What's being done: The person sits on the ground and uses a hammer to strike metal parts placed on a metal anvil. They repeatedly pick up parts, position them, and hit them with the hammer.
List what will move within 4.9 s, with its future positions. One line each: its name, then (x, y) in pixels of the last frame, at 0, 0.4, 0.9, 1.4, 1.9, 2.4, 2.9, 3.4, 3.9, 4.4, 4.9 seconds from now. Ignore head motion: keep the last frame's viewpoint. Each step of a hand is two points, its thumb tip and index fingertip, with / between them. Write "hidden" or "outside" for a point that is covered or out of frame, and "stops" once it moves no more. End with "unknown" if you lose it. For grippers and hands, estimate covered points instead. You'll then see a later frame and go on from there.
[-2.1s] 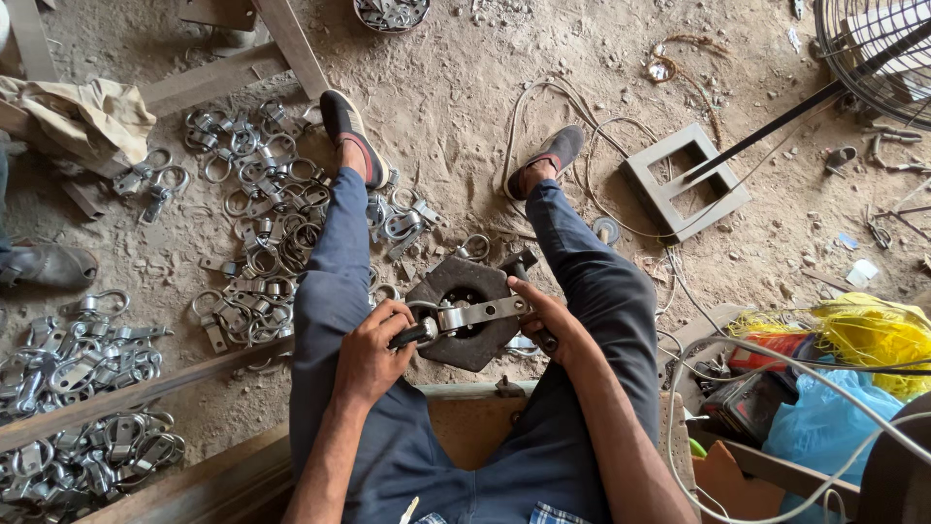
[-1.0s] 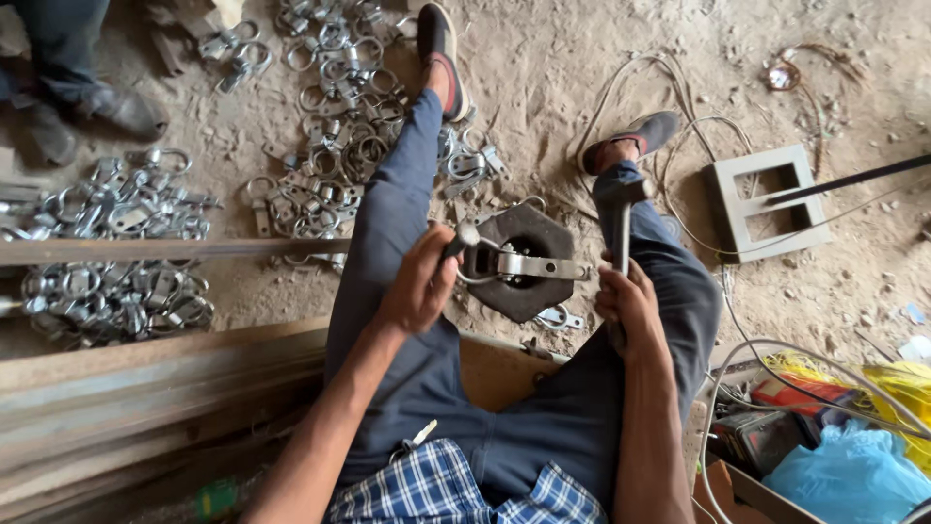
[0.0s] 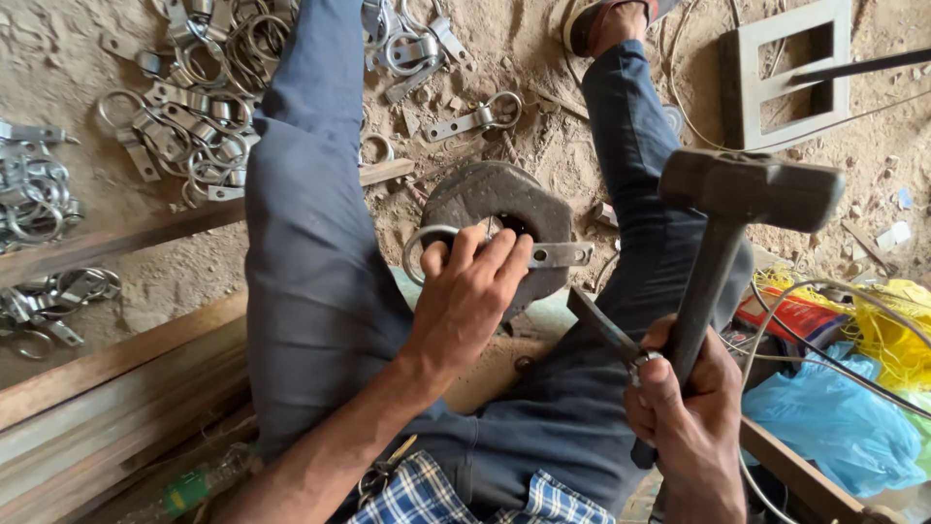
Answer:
steel hammer: (713, 265) (684, 242) (681, 232) (674, 217) (663, 208) (645, 217) (682, 366) (628, 360) (655, 376) (665, 357) (665, 353)
steel chisel punch: (608, 329) (599, 297) (592, 295) (587, 287) (588, 288) (580, 286) (569, 274) (564, 277) (519, 269) (510, 264) (507, 268)
metal strap bracket with ring: (505, 253) (499, 264) (495, 264) (492, 266) (485, 262) (481, 261) (485, 244) stops
left hand: (514, 273)/(526, 236) (511, 284)/(528, 256) (504, 284)/(522, 252) (540, 286)/(538, 244) (555, 280)/(562, 243) (571, 291)/(586, 265) (571, 279)/(575, 246) (572, 280)/(577, 247) (549, 287)/(552, 258) (545, 277)/(543, 254) (544, 279)/(545, 256)
right hand: (657, 356)/(652, 345) (636, 329)/(641, 318) (633, 322)/(636, 311) (625, 307)/(631, 298) (620, 298)/(625, 292) (590, 296)/(602, 291) (669, 426)/(626, 430) (621, 446)/(635, 404) (660, 419)/(613, 428) (671, 401)/(624, 412) (670, 397)/(622, 411)

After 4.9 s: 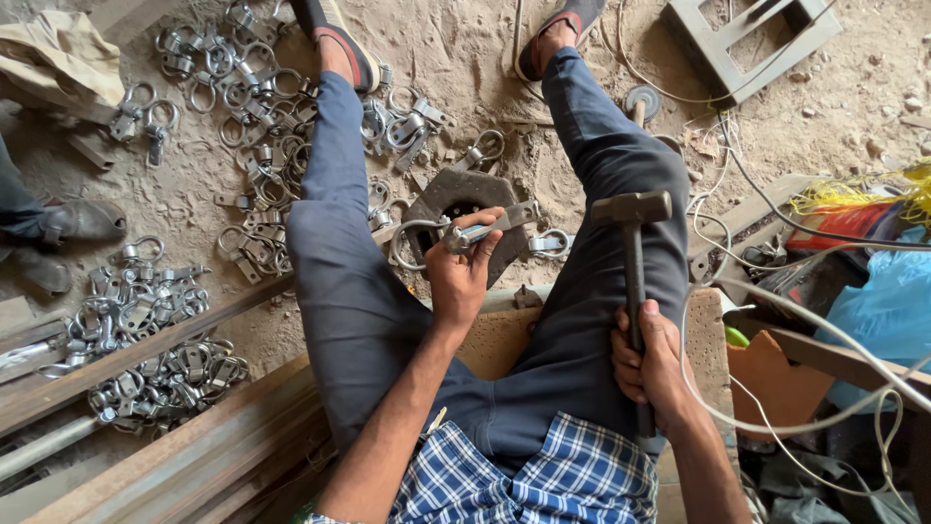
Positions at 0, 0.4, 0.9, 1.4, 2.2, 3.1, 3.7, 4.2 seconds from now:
steel chisel punch: (468, 236) (467, 236) (489, 227) (516, 228) (525, 235) (482, 230) (488, 224) (512, 216)
left hand: (500, 234)/(494, 218) (498, 233)/(492, 216) (515, 231)/(509, 212) (524, 240)/(518, 205) (534, 246)/(524, 218) (507, 230)/(501, 217) (514, 220)/(505, 205) (519, 228)/(515, 201)
right hand: (651, 300)/(619, 329) (651, 296)/(620, 329) (647, 299)/(618, 329) (630, 314)/(615, 345) (637, 340)/(637, 351) (645, 303)/(617, 331) (641, 294)/(615, 325) (627, 308)/(612, 346)

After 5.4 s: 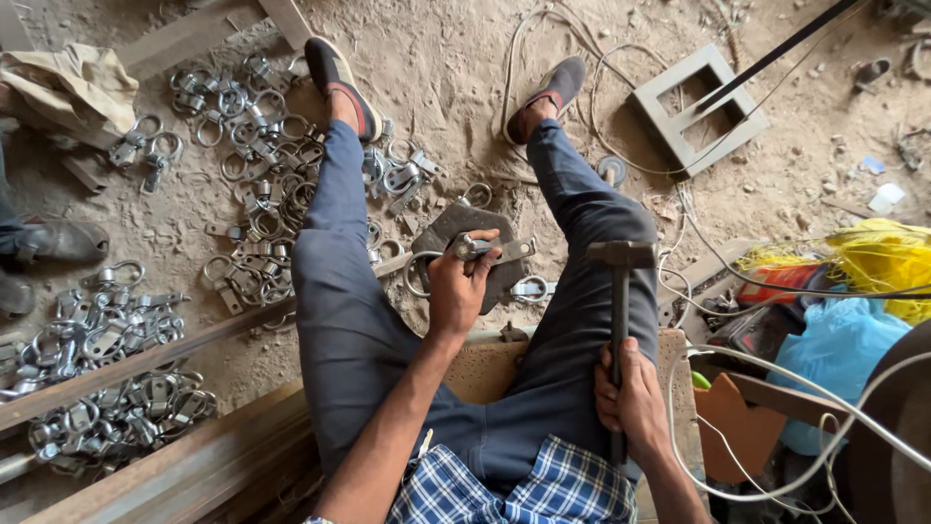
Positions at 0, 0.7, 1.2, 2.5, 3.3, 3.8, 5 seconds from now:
steel hammer: (620, 298) (604, 294) (669, 258) (620, 297) (616, 294) (619, 294) (596, 281)
steel chisel punch: (471, 247) (498, 243) (507, 236) (480, 250) (477, 247) (485, 248) (510, 251)
left hand: (501, 247)/(494, 232) (509, 244)/(503, 228) (515, 247)/(508, 228) (505, 250)/(495, 237) (501, 247)/(496, 235) (509, 250)/(504, 234) (524, 258)/(515, 245)
right hand: (633, 339)/(604, 363) (619, 333)/(597, 364) (655, 329)/(656, 313) (635, 334)/(611, 364) (629, 332)/(609, 362) (633, 330)/(612, 363) (608, 327)/(617, 351)

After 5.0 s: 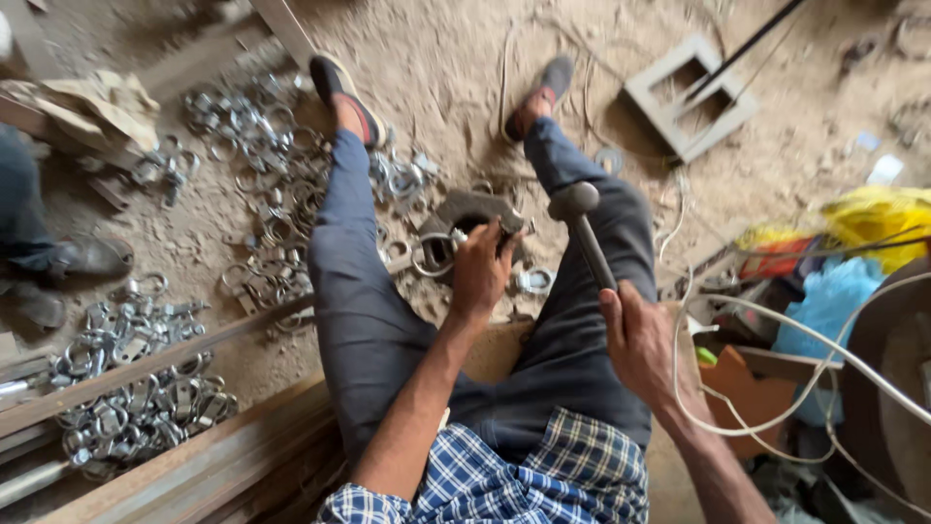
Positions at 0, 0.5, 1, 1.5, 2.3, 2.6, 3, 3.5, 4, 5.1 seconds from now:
steel hammer: (591, 247) (572, 264) (615, 264) (606, 253) (589, 260) (584, 261) (600, 257) (586, 258) (574, 261) (618, 283)
steel chisel punch: (508, 229) (508, 238) (472, 229) (473, 220) (503, 214) (482, 223) (476, 216) (504, 205) (502, 210) (520, 233)
left hand: (521, 234)/(512, 224) (524, 236)/(511, 225) (499, 227)/(496, 216) (501, 216)/(496, 206) (512, 218)/(507, 205) (503, 221)/(501, 211) (503, 217)/(500, 208) (517, 213)/(508, 202) (516, 215)/(503, 208) (513, 246)/(513, 222)
right hand: (605, 288)/(616, 312) (594, 311)/(609, 311) (627, 301)/(609, 330) (622, 287)/(604, 316) (600, 296)/(596, 330) (601, 300)/(598, 335) (612, 293)/(603, 328) (599, 298)/(596, 331) (590, 300)/(595, 328) (618, 341)/(622, 340)

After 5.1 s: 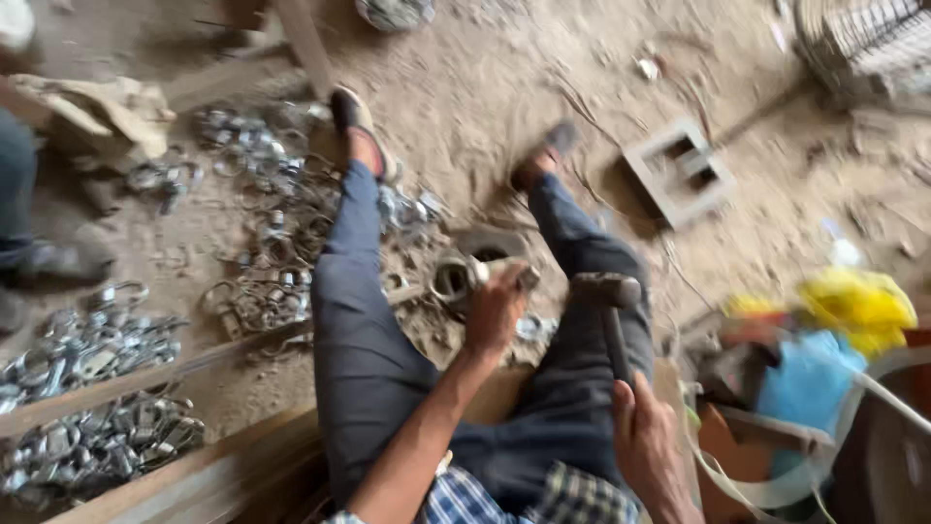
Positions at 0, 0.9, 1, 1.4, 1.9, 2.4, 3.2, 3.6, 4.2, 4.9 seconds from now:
steel hammer: (614, 335) (601, 323) (598, 325) (600, 326) (598, 326) (593, 328) stops
steel chisel punch: (522, 278) (378, 261) (361, 275) (372, 272) (355, 283) (358, 280) (373, 268) (457, 270) (483, 254) (509, 251)
left hand: (513, 289)/(517, 267) (392, 269)/(403, 280) (380, 280)/(389, 288) (396, 280)/(389, 278) (387, 301)/(376, 297) (377, 289)/(379, 300) (356, 277)/(389, 284) (477, 270)/(477, 255) (498, 257)/(498, 246) (506, 259)/(510, 237)
right hand: (613, 392)/(615, 391) (612, 357)/(600, 388) (610, 359)/(601, 389) (600, 367)/(598, 393) (603, 363)/(603, 386) (600, 360)/(597, 390) (592, 359)/(592, 388) (585, 360)/(586, 391) (586, 358)/(585, 388) (602, 354)/(592, 388)

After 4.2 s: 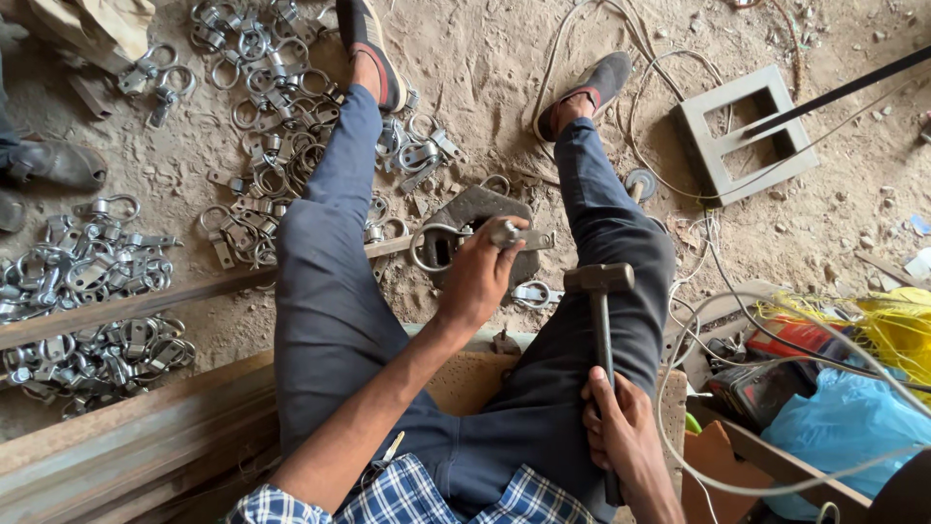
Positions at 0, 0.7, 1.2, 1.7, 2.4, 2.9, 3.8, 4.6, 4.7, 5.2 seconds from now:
steel hammer: (602, 326) (607, 330) (576, 286) (626, 275) (589, 288) (586, 260) (518, 215) (526, 227) (527, 227) (518, 223)
steel chisel punch: (505, 234) (533, 235) (539, 242) (537, 249) (536, 226) (456, 225) (410, 250) (409, 219) (407, 220) (403, 228)
metal strap bracket with ring: (476, 242) (476, 242) (476, 242) (476, 242) (476, 242) (472, 269) (469, 262) (468, 243) stops
left hand: (520, 241)/(523, 228) (529, 244)/(538, 220) (536, 244)/(545, 228) (542, 253)/(541, 231) (541, 235)/(538, 217) (468, 232)/(437, 209) (437, 262)/(422, 253) (441, 235)/(430, 207) (441, 237)/(430, 210) (435, 239)/(417, 227)
right hand: (596, 369)/(588, 399) (615, 367)/(597, 399) (581, 339)/(589, 364) (622, 343)/(640, 342) (589, 343)/(582, 370) (581, 285)/(568, 305) (510, 258)/(511, 257) (515, 255)/(520, 256) (516, 254)/(521, 257) (508, 253)/(516, 256)

